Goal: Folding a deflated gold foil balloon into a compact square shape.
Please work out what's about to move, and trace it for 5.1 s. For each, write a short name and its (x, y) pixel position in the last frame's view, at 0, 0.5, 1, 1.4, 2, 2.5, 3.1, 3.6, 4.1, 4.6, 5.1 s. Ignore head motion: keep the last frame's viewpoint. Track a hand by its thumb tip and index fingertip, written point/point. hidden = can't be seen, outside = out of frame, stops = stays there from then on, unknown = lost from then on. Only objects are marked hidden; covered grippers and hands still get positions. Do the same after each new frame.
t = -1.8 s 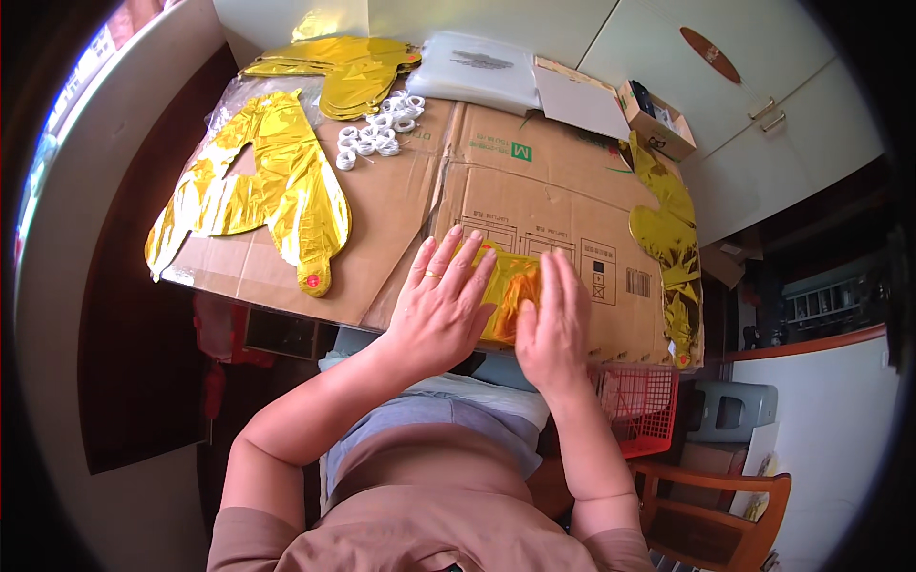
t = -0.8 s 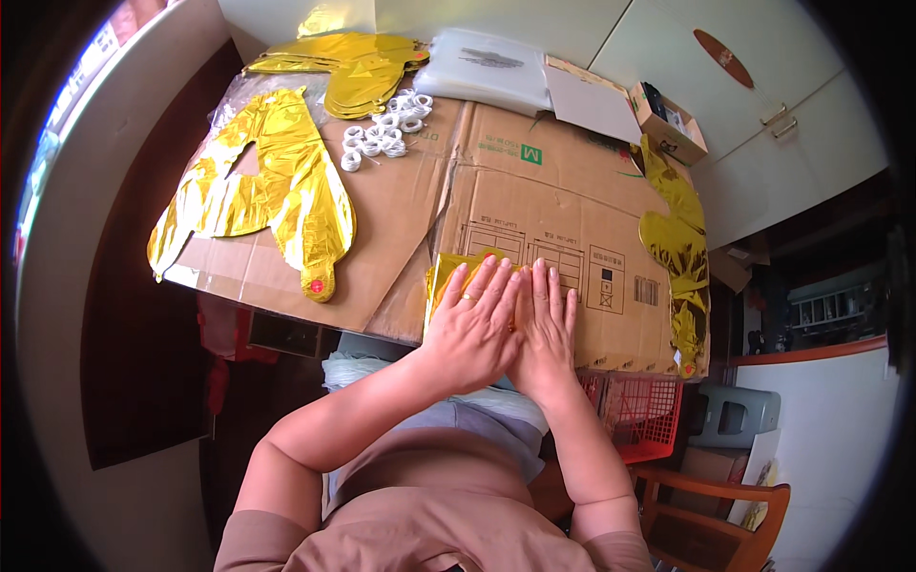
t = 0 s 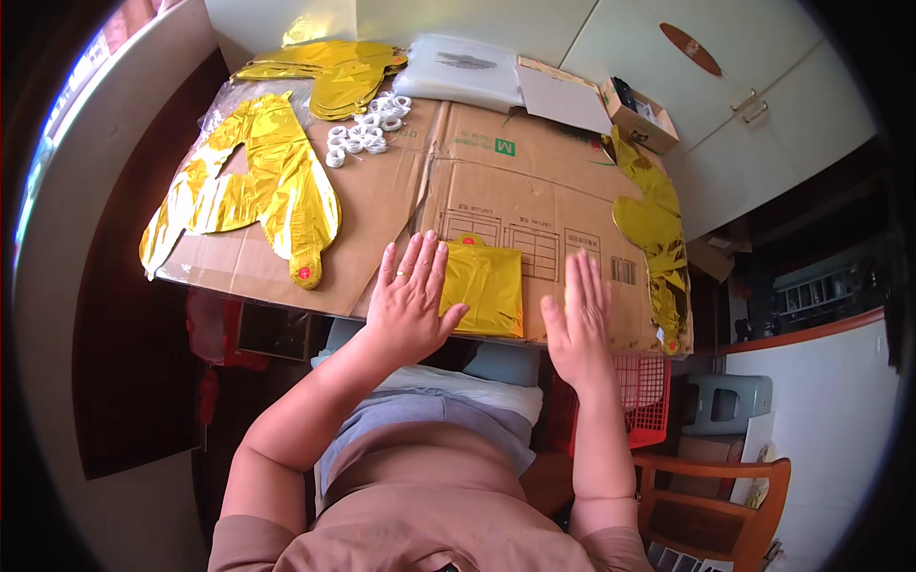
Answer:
folded gold foil balloon: (463, 287) (463, 286) (465, 293) (437, 325) (440, 347) (438, 354) (431, 385) (460, 351) (456, 321) (477, 339) (499, 372)
right hand: (543, 298)/(574, 256) (476, 283)/(499, 237) (490, 302)/(486, 255) (473, 345)/(466, 304) (506, 326)/(501, 298) (475, 373)/(483, 336) (463, 399)/(462, 372) (495, 333)/(467, 318) (504, 313)/(486, 291) (530, 333)/(512, 315) (544, 360)/(530, 340)

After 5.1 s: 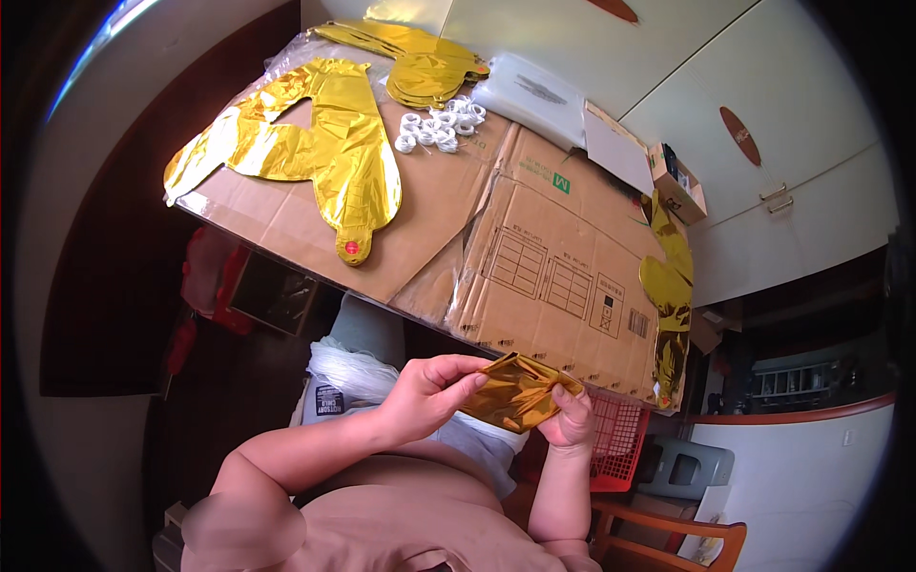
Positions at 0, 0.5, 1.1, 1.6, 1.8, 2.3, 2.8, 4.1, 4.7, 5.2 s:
folded gold foil balloon: (518, 392) (527, 402) (508, 398) (505, 396) (505, 389) (522, 349) (536, 297) (534, 298) (520, 307) (520, 314)
left hand: (483, 379)/(493, 369) (492, 400)/(509, 374) (477, 358)/(497, 366) (478, 363)/(491, 359) (470, 359)/(486, 347) (485, 312)/(506, 310) (502, 265)/(507, 261) (493, 275)/(502, 227) (521, 322)/(529, 268) (502, 334)/(513, 274)
right hand: (558, 389)/(549, 368) (565, 394)/(555, 380) (552, 388)/(538, 365) (545, 384)/(532, 364) (541, 379)/(529, 361) (565, 334)/(555, 317) (565, 285)/(557, 269) (560, 285)/(554, 276) (523, 317)/(546, 274) (550, 360)/(575, 314)

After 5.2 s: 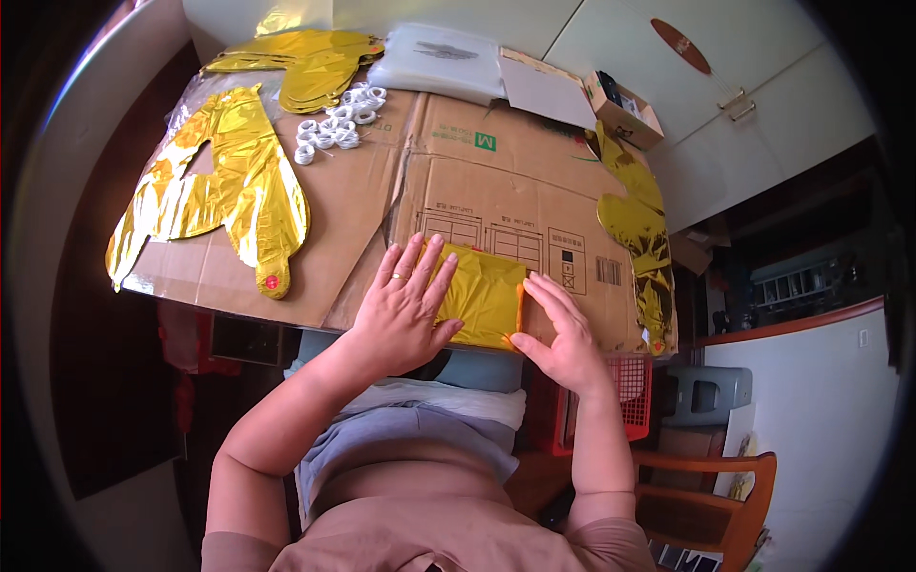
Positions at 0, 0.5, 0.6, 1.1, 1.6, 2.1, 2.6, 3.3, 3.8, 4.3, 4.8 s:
left hand: (455, 322)/(451, 256) (471, 306)/(470, 238) (470, 307)/(469, 239) (468, 341)/(470, 287) (468, 340)/(477, 283) (470, 340)/(479, 280) (471, 341)/(479, 283) (473, 340)/(478, 284) (478, 308)/(487, 267) (474, 319)/(481, 257) unknown
right hand: (514, 337)/(531, 281) (495, 292)/(509, 249) (490, 266)/(496, 238) (474, 260)/(478, 247) (471, 254)/(475, 251) (472, 259)/(484, 261) (474, 256)/(489, 263) (484, 252)/(503, 239) (514, 273)/(523, 249) (485, 308)/(510, 257) (525, 304)/(543, 258)

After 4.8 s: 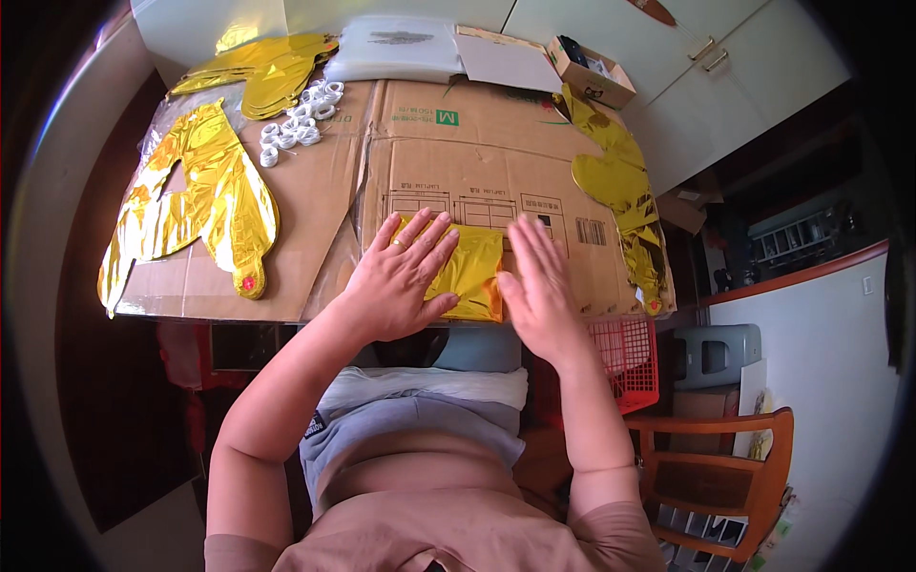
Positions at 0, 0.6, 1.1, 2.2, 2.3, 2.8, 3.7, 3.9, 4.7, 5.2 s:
right hand: (503, 274)/(516, 225) (465, 274)/(489, 221) (400, 275)/(433, 213) (451, 285)/(488, 228) (449, 287)/(484, 229) (451, 287)/(486, 228) (528, 339)/(523, 331) (503, 349)/(511, 337) (509, 264)/(514, 241) (493, 266)/(502, 252)

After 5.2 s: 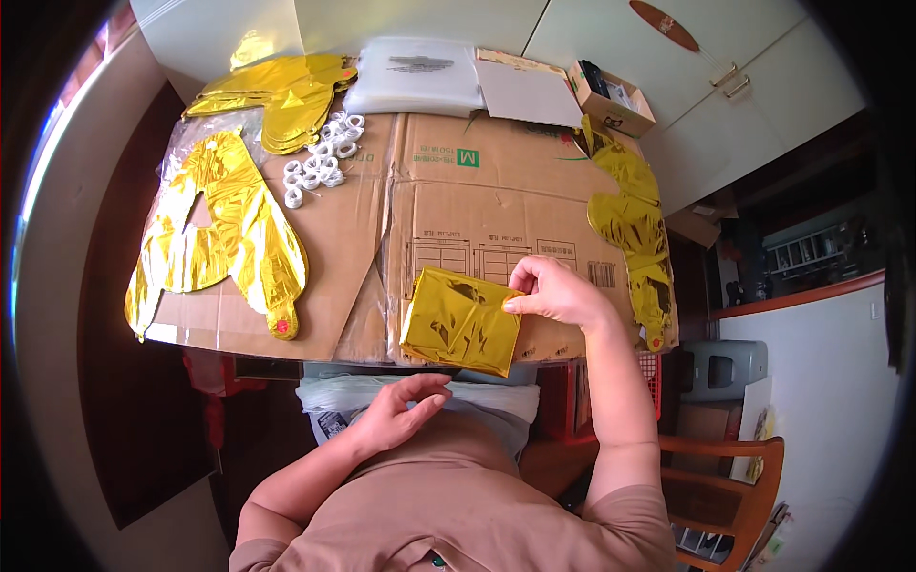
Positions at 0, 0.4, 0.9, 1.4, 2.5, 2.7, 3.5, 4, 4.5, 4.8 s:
folded gold foil balloon: (462, 322) (471, 306) (470, 319) (471, 318) (476, 343) (465, 355) (461, 369) (464, 368) (469, 355) (468, 353)
left hand: (441, 398)/(447, 382) (446, 375)/(468, 362) (404, 363)/(443, 372) (437, 384)/(451, 381) (447, 421)/(458, 410) (427, 388)/(443, 382) (418, 384)/(419, 389) (417, 388)/(424, 392) (410, 389)/(424, 394) (408, 396)/(423, 405)
right hand: (507, 307)/(515, 292) (518, 299)/(523, 291) (513, 395)/(505, 384) (541, 351)/(538, 340) (516, 361)/(528, 385) (511, 373)/(508, 385) (502, 389)/(498, 394) (507, 392)/(500, 395) (511, 393)/(501, 393) (520, 398)/(507, 402)

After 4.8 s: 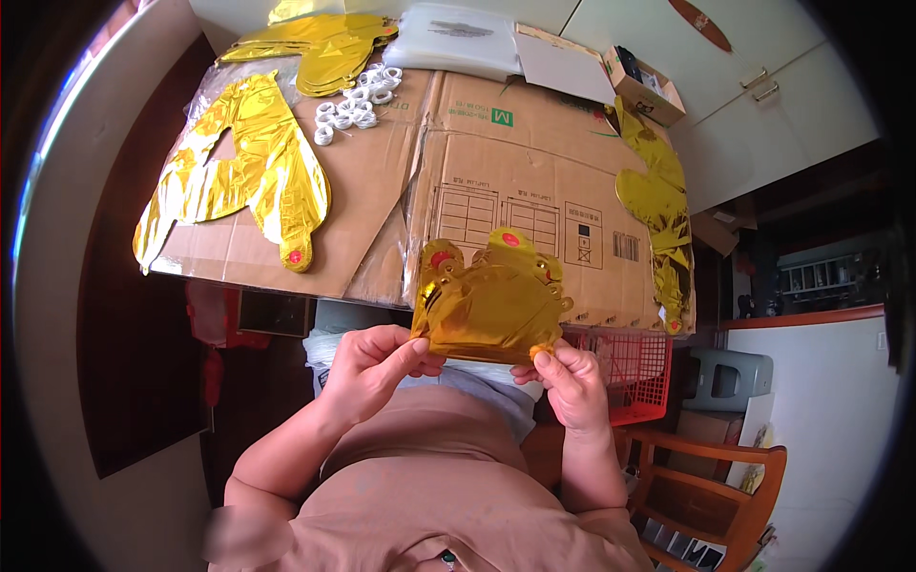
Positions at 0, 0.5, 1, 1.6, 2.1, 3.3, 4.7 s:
folded gold foil balloon: (488, 303) (461, 426) (490, 301) (480, 271) (471, 266) (465, 279) (463, 339)
left hand: (421, 340)/(435, 353) (410, 444)/(418, 435) (420, 317)/(448, 301) (430, 296)/(421, 295) (433, 305)/(451, 288) (424, 314)/(441, 293) (418, 291)/(434, 292)
right hand: (538, 358)/(523, 362) (519, 436)/(531, 427) (537, 329)/(546, 315) (524, 307)/(540, 312) (519, 297)/(539, 306) (514, 319)/(508, 292) (537, 313)/(531, 287)

